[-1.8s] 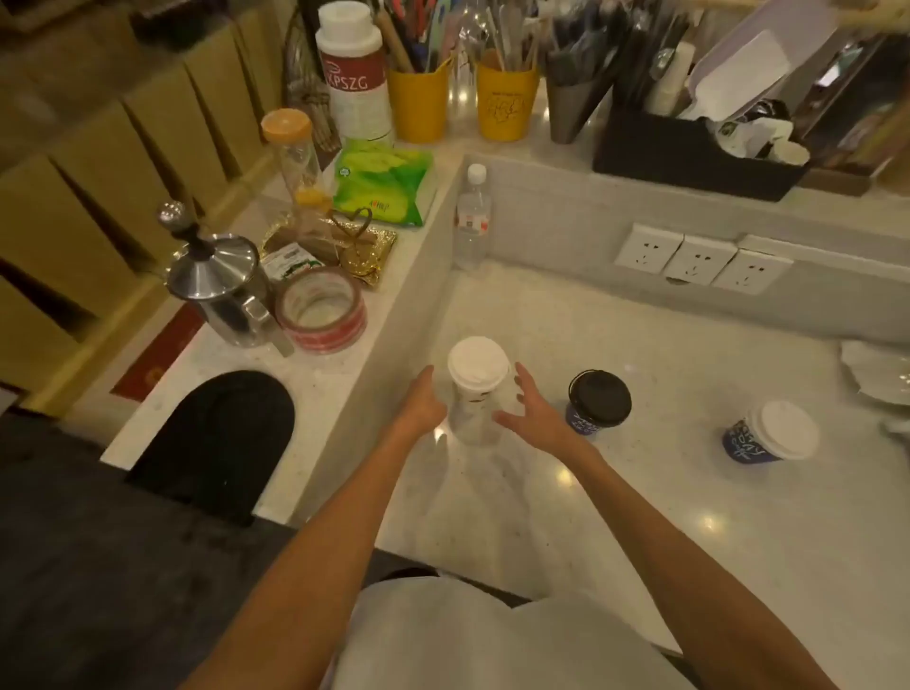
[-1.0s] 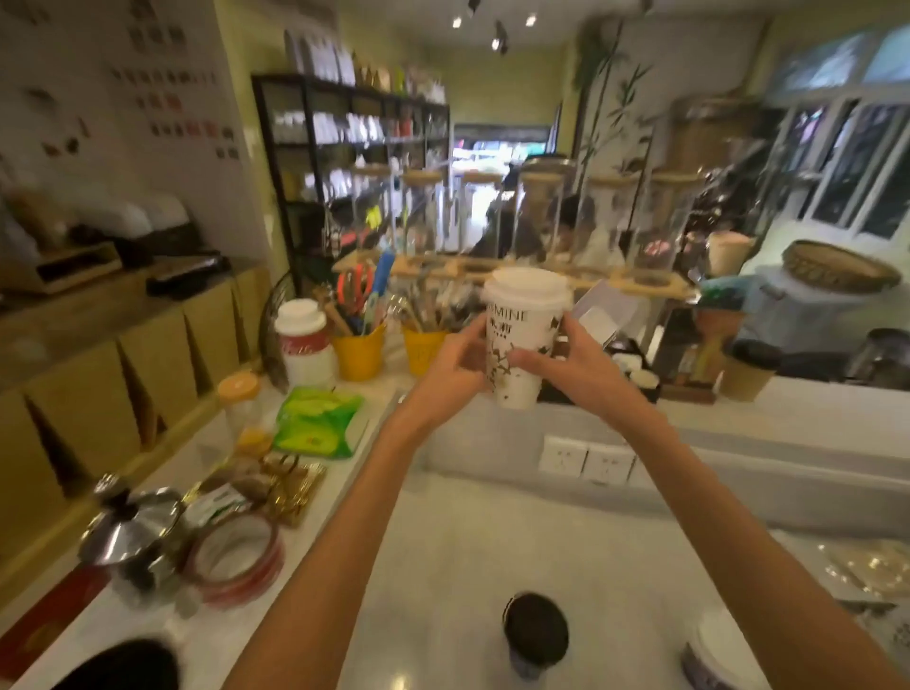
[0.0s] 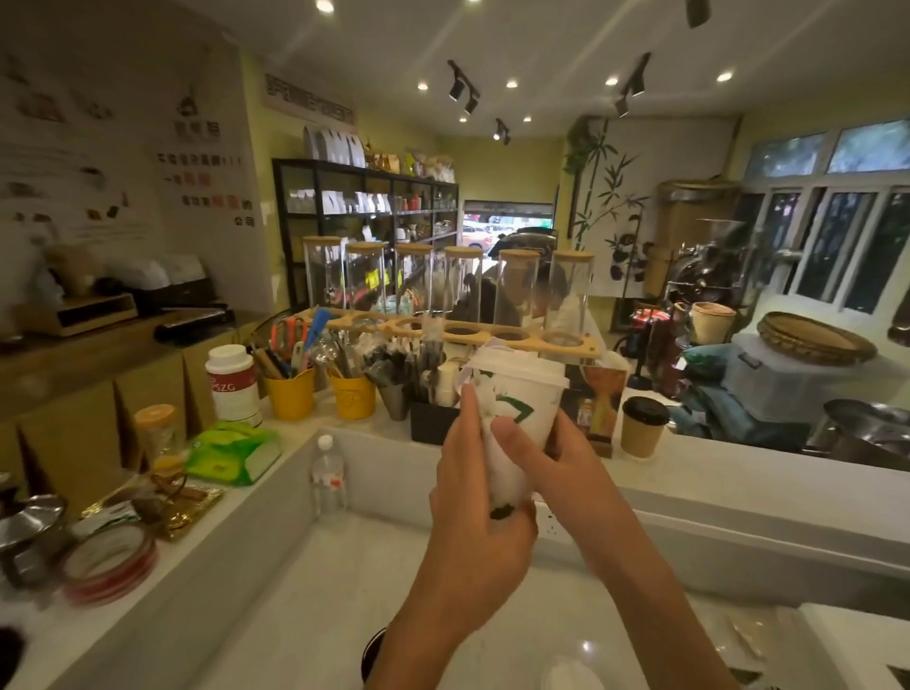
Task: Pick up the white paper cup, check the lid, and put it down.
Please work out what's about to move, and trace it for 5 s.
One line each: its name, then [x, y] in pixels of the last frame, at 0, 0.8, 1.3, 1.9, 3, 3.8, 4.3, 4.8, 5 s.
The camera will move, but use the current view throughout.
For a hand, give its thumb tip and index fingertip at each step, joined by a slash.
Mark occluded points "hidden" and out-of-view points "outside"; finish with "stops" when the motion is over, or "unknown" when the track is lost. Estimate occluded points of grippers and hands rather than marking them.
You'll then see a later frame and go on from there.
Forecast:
white jasmine paper cup with white lid: [513, 424] [487, 394] [497, 376] [505, 388] [438, 409] [488, 431] [502, 402] [537, 406] [531, 403]
left hand: [531, 491]/[473, 384] [512, 433]/[447, 351] [532, 447]/[448, 345] [533, 448]/[465, 359] [513, 468]/[475, 403] unknown
right hand: [499, 429]/[505, 386] [487, 393]/[485, 362] [472, 375]/[514, 331] [506, 380]/[512, 348] [580, 365]/[539, 357] [662, 399]/[598, 388] [694, 398]/[628, 374] [693, 395]/[644, 364] [708, 404]/[652, 368]

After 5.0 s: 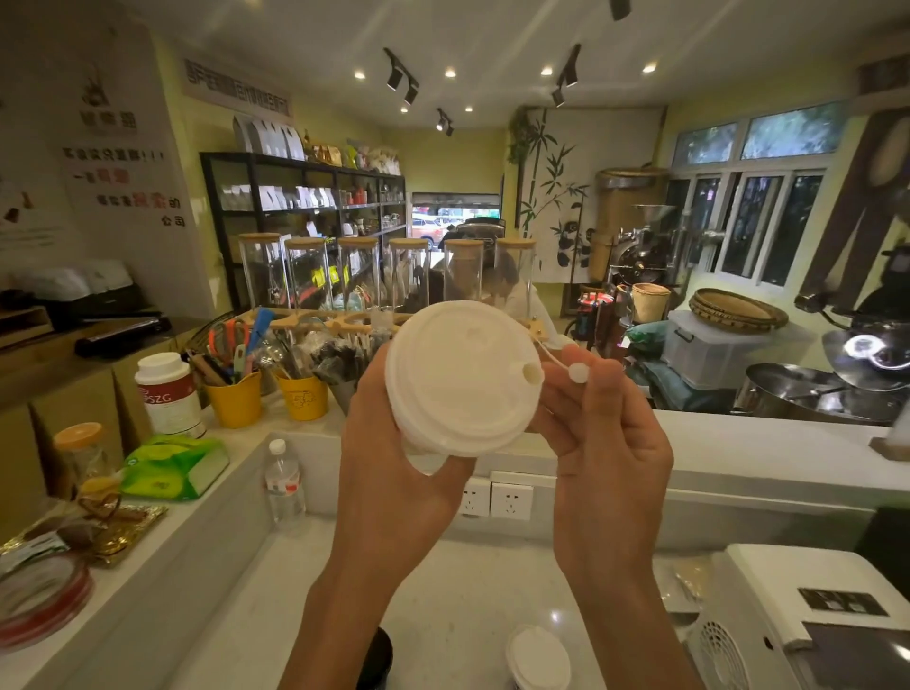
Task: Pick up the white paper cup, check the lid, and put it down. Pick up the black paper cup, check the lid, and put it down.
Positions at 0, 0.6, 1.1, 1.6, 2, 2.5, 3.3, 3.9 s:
white jasmine paper cup with white lid: [462, 381] [499, 431] [353, 506] [184, 541] [161, 623] [227, 595] [233, 637] [233, 637]
dark blue paper cup with black lid: [375, 660] [375, 660] [375, 660] [375, 660] [375, 660] [375, 660] [375, 660] [362, 579]
left hand: [491, 437]/[410, 336] [535, 490]/[455, 370] [368, 509]/[367, 445] [233, 580]/[177, 506] [211, 661]/[181, 580] [252, 629]/[233, 573] outside [358, 581]/[345, 548]
right hand: [614, 366]/[570, 339] [589, 365]/[565, 351] [400, 375]/[389, 401] [195, 518]/[219, 472] [160, 616]/[186, 579] [227, 586]/[246, 572] [323, 678]/[310, 651] [378, 547]/[373, 539]

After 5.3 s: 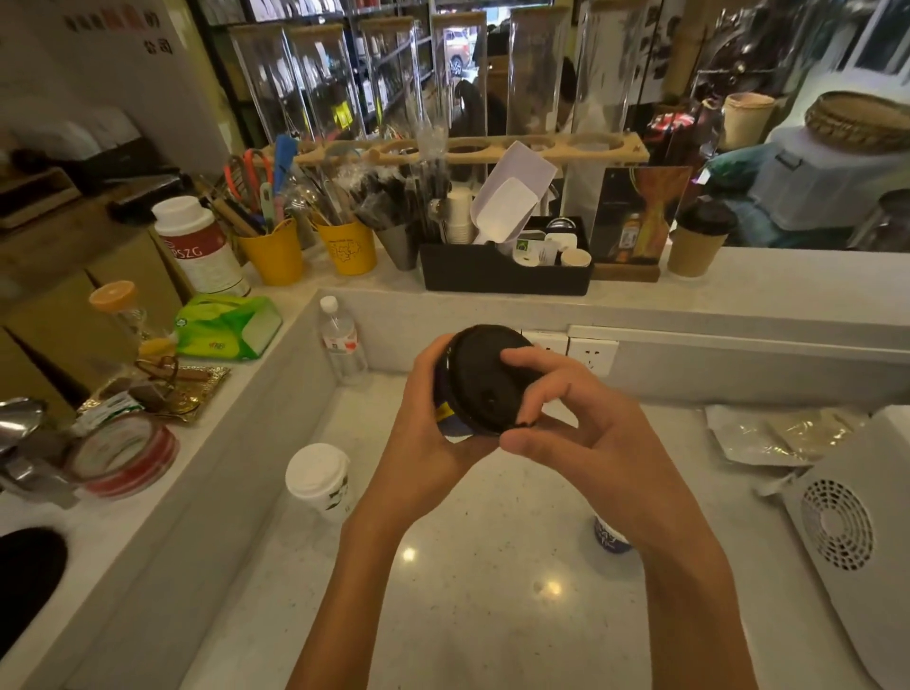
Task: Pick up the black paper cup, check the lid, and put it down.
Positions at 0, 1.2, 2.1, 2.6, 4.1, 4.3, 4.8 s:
dark blue paper cup with black lid: [481, 381] [476, 370] [458, 371] [465, 392] [476, 468] [476, 502] [453, 503]
left hand: [515, 429]/[471, 336] [532, 419]/[464, 330] [505, 408]/[438, 330] [493, 418]/[449, 343] [499, 489]/[469, 436] [483, 520]/[474, 477] [461, 517]/[444, 490]
right hand: [499, 438]/[512, 422] [502, 423]/[509, 439] [517, 409]/[523, 408] [482, 440]/[489, 420] [459, 469]/[488, 426] [457, 508]/[498, 464] [439, 508]/[478, 471]

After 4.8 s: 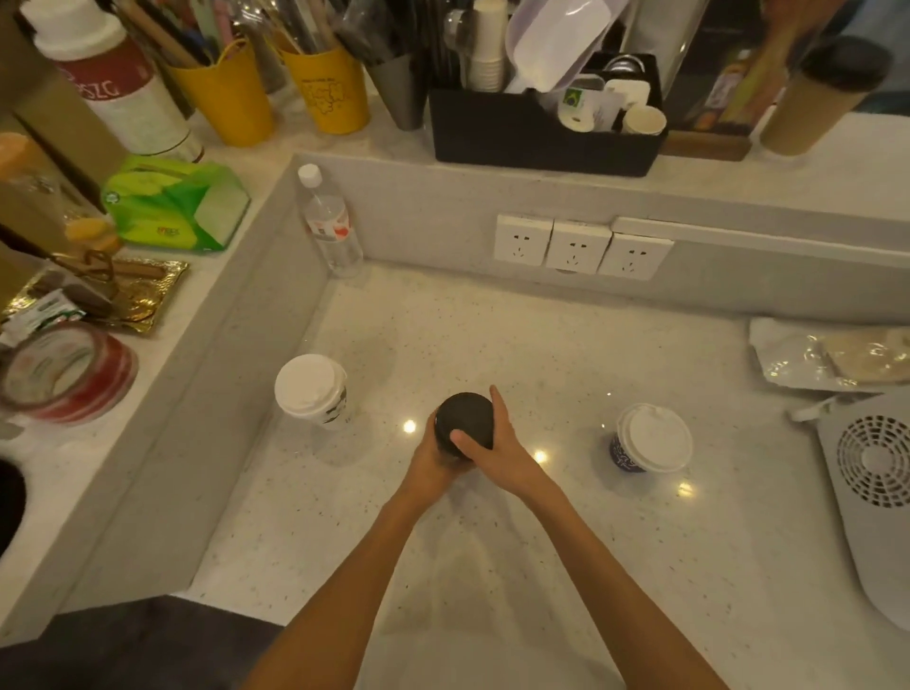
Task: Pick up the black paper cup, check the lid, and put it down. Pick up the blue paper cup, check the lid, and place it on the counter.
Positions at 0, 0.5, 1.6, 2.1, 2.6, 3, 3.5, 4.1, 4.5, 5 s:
blue paper cup with white lid: [650, 440] [650, 440] [585, 403] [593, 433] [588, 439] [570, 450] [594, 446] [562, 414] [543, 401] [541, 449]
left hand: [472, 438]/[453, 405] [555, 501]/[571, 475] [585, 390]/[584, 351] [585, 413]/[594, 382] [592, 443]/[579, 370] [615, 472]/[530, 334] [621, 456]/[549, 333] [625, 498]/[528, 322] [571, 454]/[530, 351] [568, 510]/[536, 368]
right hand: [450, 430]/[492, 387] [678, 507]/[671, 490] [656, 419]/[640, 329] [666, 420]/[583, 400] [665, 424]/[582, 400] [657, 417]/[602, 388] [678, 421]/[589, 409] [613, 448]/[669, 363] [588, 465]/[595, 433] [582, 543]/[595, 530]

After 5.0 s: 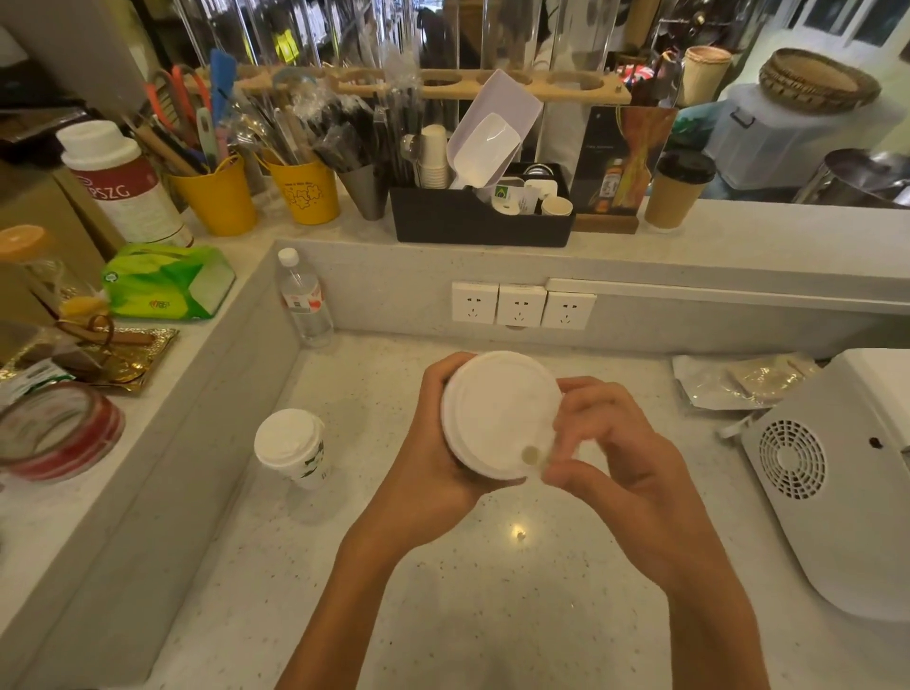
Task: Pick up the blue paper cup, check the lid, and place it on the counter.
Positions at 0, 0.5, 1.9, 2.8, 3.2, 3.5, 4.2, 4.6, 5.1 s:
blue paper cup with white lid: [499, 417] [485, 405] [498, 408] [517, 410] [520, 416] [488, 462] [365, 465] [378, 473] [558, 458]
left hand: [529, 480]/[489, 359] [518, 471]/[473, 362] [527, 457]/[481, 346] [539, 458]/[516, 352] [548, 467]/[508, 355] [524, 504]/[471, 404] [442, 512]/[381, 415] [459, 515]/[406, 428] [562, 460]/[517, 401]
right hand: [535, 472]/[543, 461] [564, 466]/[576, 465] [565, 463]/[565, 452] [560, 446]/[548, 432] [544, 450]/[573, 352] [509, 485]/[506, 401] [396, 480]/[425, 407] [420, 479]/[466, 413] [604, 423]/[537, 432]

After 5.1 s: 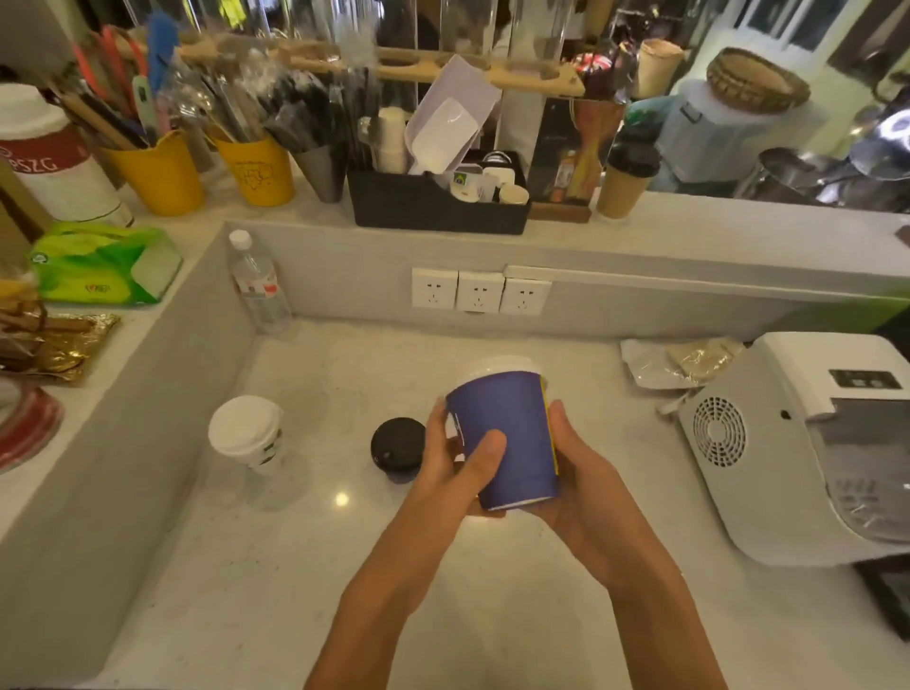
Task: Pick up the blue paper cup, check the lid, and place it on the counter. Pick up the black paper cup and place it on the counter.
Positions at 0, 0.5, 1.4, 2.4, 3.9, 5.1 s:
dark blue paper cup with black lid: [400, 450] [400, 450] [400, 450] [400, 450] [400, 450] [822, 225]
blue paper cup with white lid: [503, 434] [550, 417] [484, 394] [723, 219] [704, 209] [704, 209]
left hand: [508, 436]/[470, 383] [567, 435]/[505, 373] [508, 444]/[449, 355] [758, 223]/[724, 186] [349, 414]/[355, 370] [855, 234]/[817, 205]
right hand: [548, 402]/[489, 412] [603, 380]/[546, 393] [505, 377]/[471, 371] [748, 216]/[741, 190] [428, 375]/[418, 341] [853, 221]/[830, 218]

